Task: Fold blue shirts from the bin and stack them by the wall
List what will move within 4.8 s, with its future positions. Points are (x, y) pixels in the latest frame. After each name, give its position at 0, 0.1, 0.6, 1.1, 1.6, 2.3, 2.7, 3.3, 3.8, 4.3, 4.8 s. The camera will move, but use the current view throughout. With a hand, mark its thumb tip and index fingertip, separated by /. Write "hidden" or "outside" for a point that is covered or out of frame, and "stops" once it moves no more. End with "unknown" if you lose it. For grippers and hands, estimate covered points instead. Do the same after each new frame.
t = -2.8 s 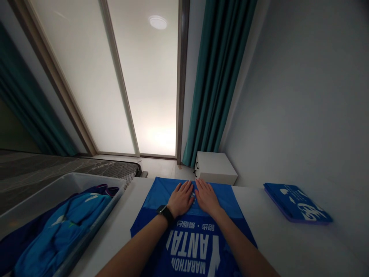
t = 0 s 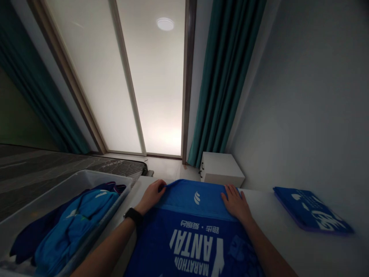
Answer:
blue marathon shirt: (197, 232) (197, 234) (196, 231) (196, 230) (198, 239) (197, 264) outside outside outside stops
left hand: (165, 188)/(167, 188) (166, 190)/(167, 189) (167, 191)/(169, 191) (166, 189)/(168, 189) (158, 182)/(158, 181) (149, 193)/(149, 193) (137, 236)/(140, 234) (134, 252)/(136, 251) (133, 248)/(137, 240) (132, 250)/(138, 238) (130, 236)/(138, 228)
right hand: (224, 194)/(226, 186) (228, 192)/(229, 185) (237, 188)/(236, 188) (240, 191)/(236, 189) (251, 196)/(249, 195) (266, 223)/(265, 221) (281, 268)/(271, 261) outside outside outside outside

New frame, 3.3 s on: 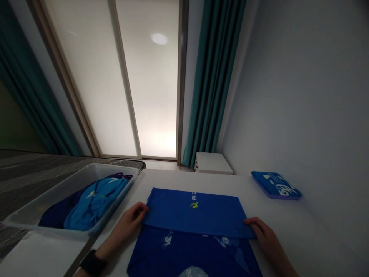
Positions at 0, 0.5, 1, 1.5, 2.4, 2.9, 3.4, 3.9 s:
blue marathon shirt: (194, 231) (195, 231) (190, 233) (188, 233) (169, 225) (159, 225) (153, 224) (159, 227)
left hand: (148, 210)/(148, 212) (146, 209)/(147, 207) (144, 213)/(147, 207) (141, 205)/(146, 202) (143, 202)/(148, 203) (144, 198)/(145, 207) (144, 196)/(147, 205) (146, 198)/(147, 205)
right hand: (250, 223)/(246, 224) (250, 226)/(245, 225) (248, 232)/(244, 229) (245, 232)/(241, 229) (143, 227)/(145, 220) (148, 217)/(146, 221) (152, 205)/(152, 208) (142, 227)/(141, 227)

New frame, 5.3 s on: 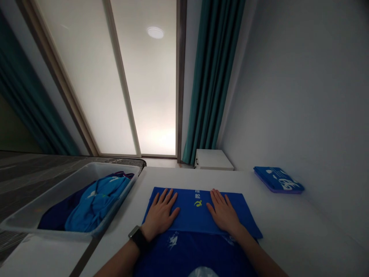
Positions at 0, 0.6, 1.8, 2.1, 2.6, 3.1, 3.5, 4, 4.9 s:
blue marathon shirt: (199, 230) (199, 230) (199, 230) (199, 230) (199, 230) (199, 230) (193, 199) (194, 195) (203, 172)
left hand: (178, 208)/(178, 194) (168, 201)/(166, 188) (165, 190)/(165, 180) (177, 198)/(178, 185) (174, 203)/(179, 192) (162, 185)/(166, 179) (160, 183)/(158, 183) (158, 184)/(155, 185) (161, 167)/(157, 168)
right hand: (207, 203)/(211, 191) (231, 202)/(234, 192) (222, 190)/(224, 181) (206, 195)/(206, 185) (207, 204)/(203, 193) (220, 190)/(218, 182) (222, 186)/(221, 186) (228, 188)/(228, 189) (234, 175)/(236, 176)

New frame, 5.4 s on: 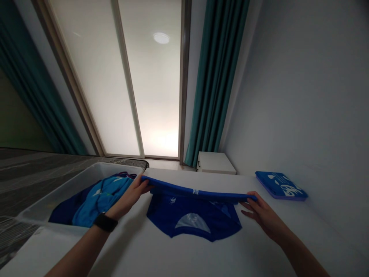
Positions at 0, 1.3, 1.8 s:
blue marathon shirt: (194, 211) (192, 226) (192, 225)
left hand: (151, 180)/(150, 181) (142, 218)/(142, 222) (156, 206)/(163, 200)
right hand: (246, 197)/(247, 199) (249, 232)/(246, 237) (232, 215)/(226, 210)

